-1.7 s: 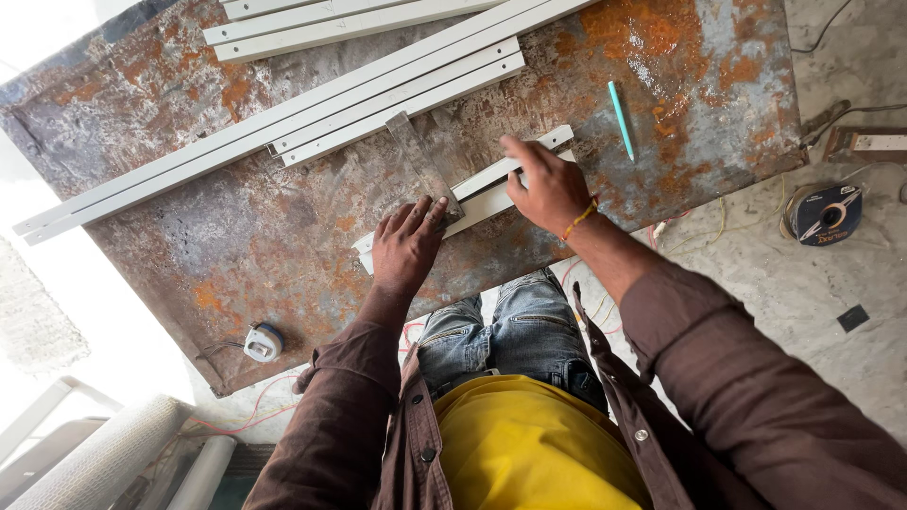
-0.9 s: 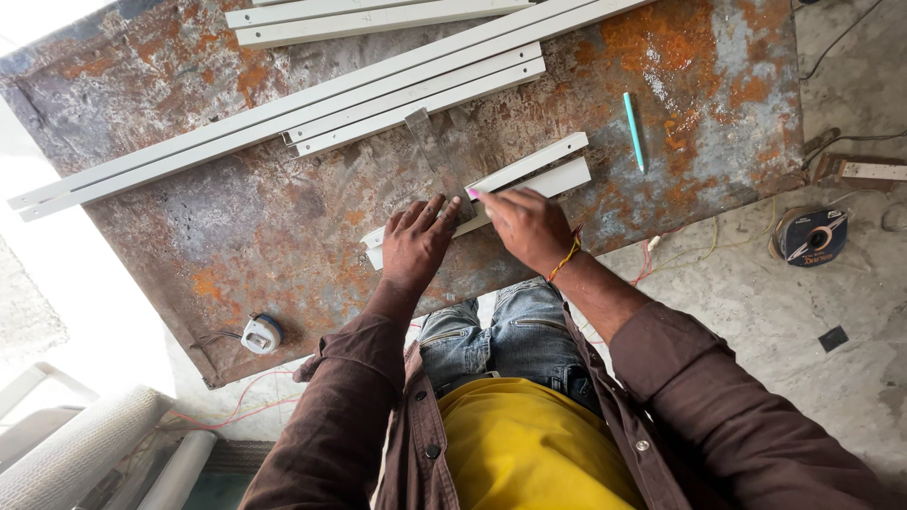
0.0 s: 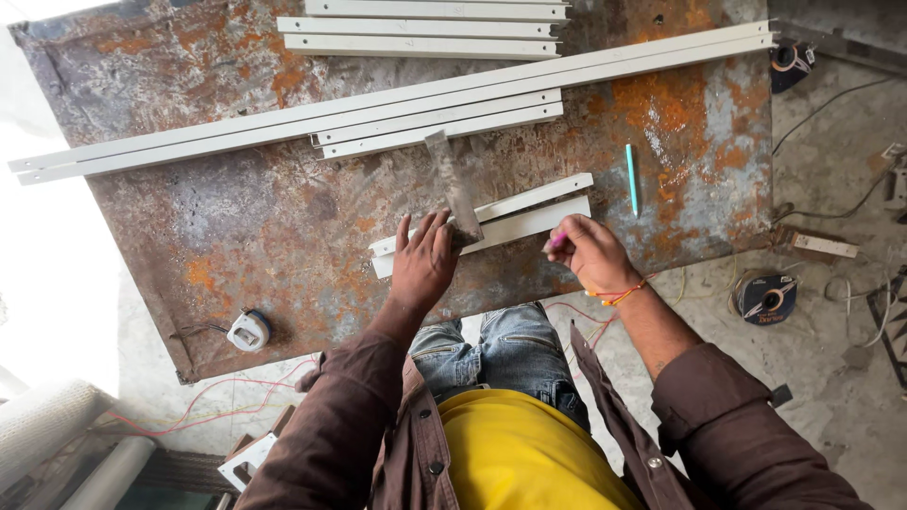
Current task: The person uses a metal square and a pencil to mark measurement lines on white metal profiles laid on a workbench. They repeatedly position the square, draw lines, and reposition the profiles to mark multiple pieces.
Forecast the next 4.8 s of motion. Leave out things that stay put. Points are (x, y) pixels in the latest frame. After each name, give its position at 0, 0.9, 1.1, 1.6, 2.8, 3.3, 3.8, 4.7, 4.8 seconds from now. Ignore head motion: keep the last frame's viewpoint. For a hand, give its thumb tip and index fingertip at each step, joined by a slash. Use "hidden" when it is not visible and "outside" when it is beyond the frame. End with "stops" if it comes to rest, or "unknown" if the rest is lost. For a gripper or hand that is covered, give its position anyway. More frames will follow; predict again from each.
metal try square: (455, 191) (308, 289) (305, 287) (311, 285) (452, 205) stops
pink pencil: (556, 242) hidden hidden hidden hidden hidden (528, 253) (487, 250) (482, 229)
left hand: (456, 247)/(447, 226) (379, 292)/(362, 274) (389, 283)/(357, 269) (388, 275)/(362, 265) (449, 269)/(463, 238) stops
right hand: (569, 223)/(561, 232) (523, 237)/(501, 200) (524, 229)/(502, 201) (519, 235)/(502, 203) (526, 234)/(508, 202) (528, 235)/(509, 201) (528, 254)/(518, 250) (500, 260)/(496, 250) (493, 245)/(488, 234)

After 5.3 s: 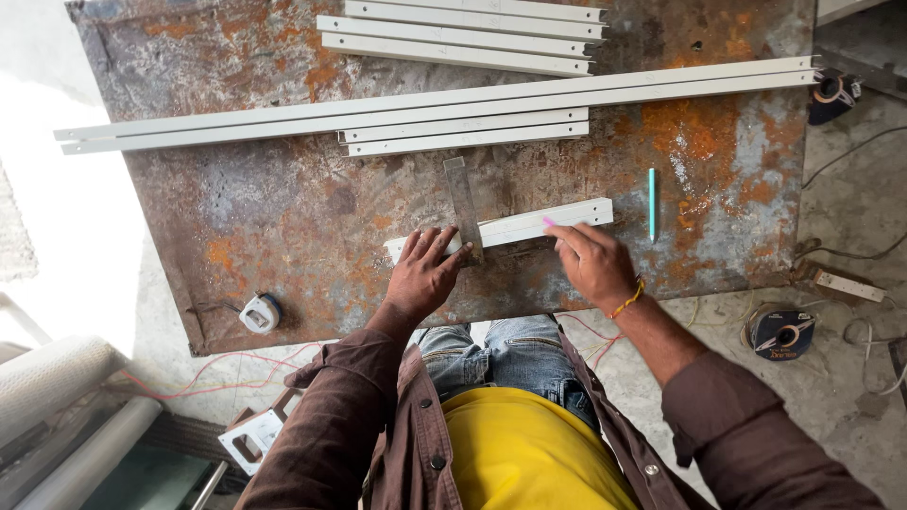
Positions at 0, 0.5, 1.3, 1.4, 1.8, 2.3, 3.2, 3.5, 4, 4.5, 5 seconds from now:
pair of short white metal profiles: (500, 231) (504, 235) (496, 235) (496, 234) (496, 235) (493, 236) (486, 236) (486, 237) (487, 236) (487, 235) (463, 276)
metal try square: (463, 208) (486, 208) (503, 201) (504, 200) (505, 202) (504, 202) (504, 194) (502, 191) (504, 202) (414, 253) (359, 277)
pink pencil: (548, 224) (547, 200) (540, 198) (542, 198) (539, 199) (544, 196) hidden hidden (500, 187) (516, 231) (533, 281)
left hand: (455, 268)/(470, 245) (480, 265)/(493, 242) (487, 265)/(508, 239) (488, 265)/(508, 239) (489, 264)/(510, 240) (489, 263)/(511, 241) (490, 266)/(508, 244) (491, 267)/(511, 243) (489, 267)/(510, 242) (446, 302)/(427, 283) (439, 293)/(438, 267)
right hand: (559, 242)/(553, 230) (555, 234)/(542, 213) (553, 240)/(537, 212) (552, 240)/(536, 211) (551, 243)/(536, 213) (551, 229)/(539, 207) (483, 235)/(479, 223) (479, 223)/(476, 211) (499, 193)/(495, 185) (533, 243)/(522, 209) (517, 325)/(519, 283)

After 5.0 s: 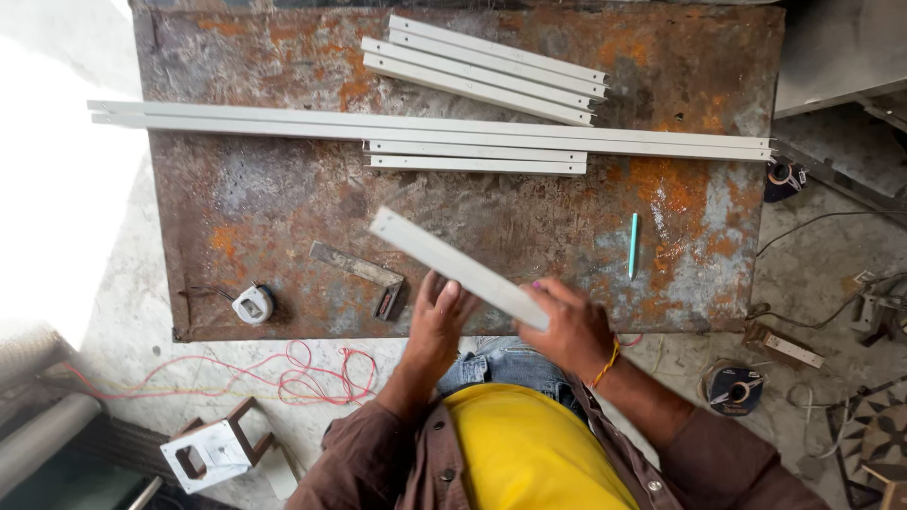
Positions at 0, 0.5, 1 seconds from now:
pair of short white metal profiles: (473, 276) (468, 322) (437, 322)
pink pencil: (537, 286) (591, 369) (524, 401)
left hand: (451, 288)/(448, 269) (454, 301)/(454, 265) (432, 318)/(435, 284)
right hand: (518, 325)/(524, 287) (581, 391)/(568, 377) (505, 408)/(500, 390)

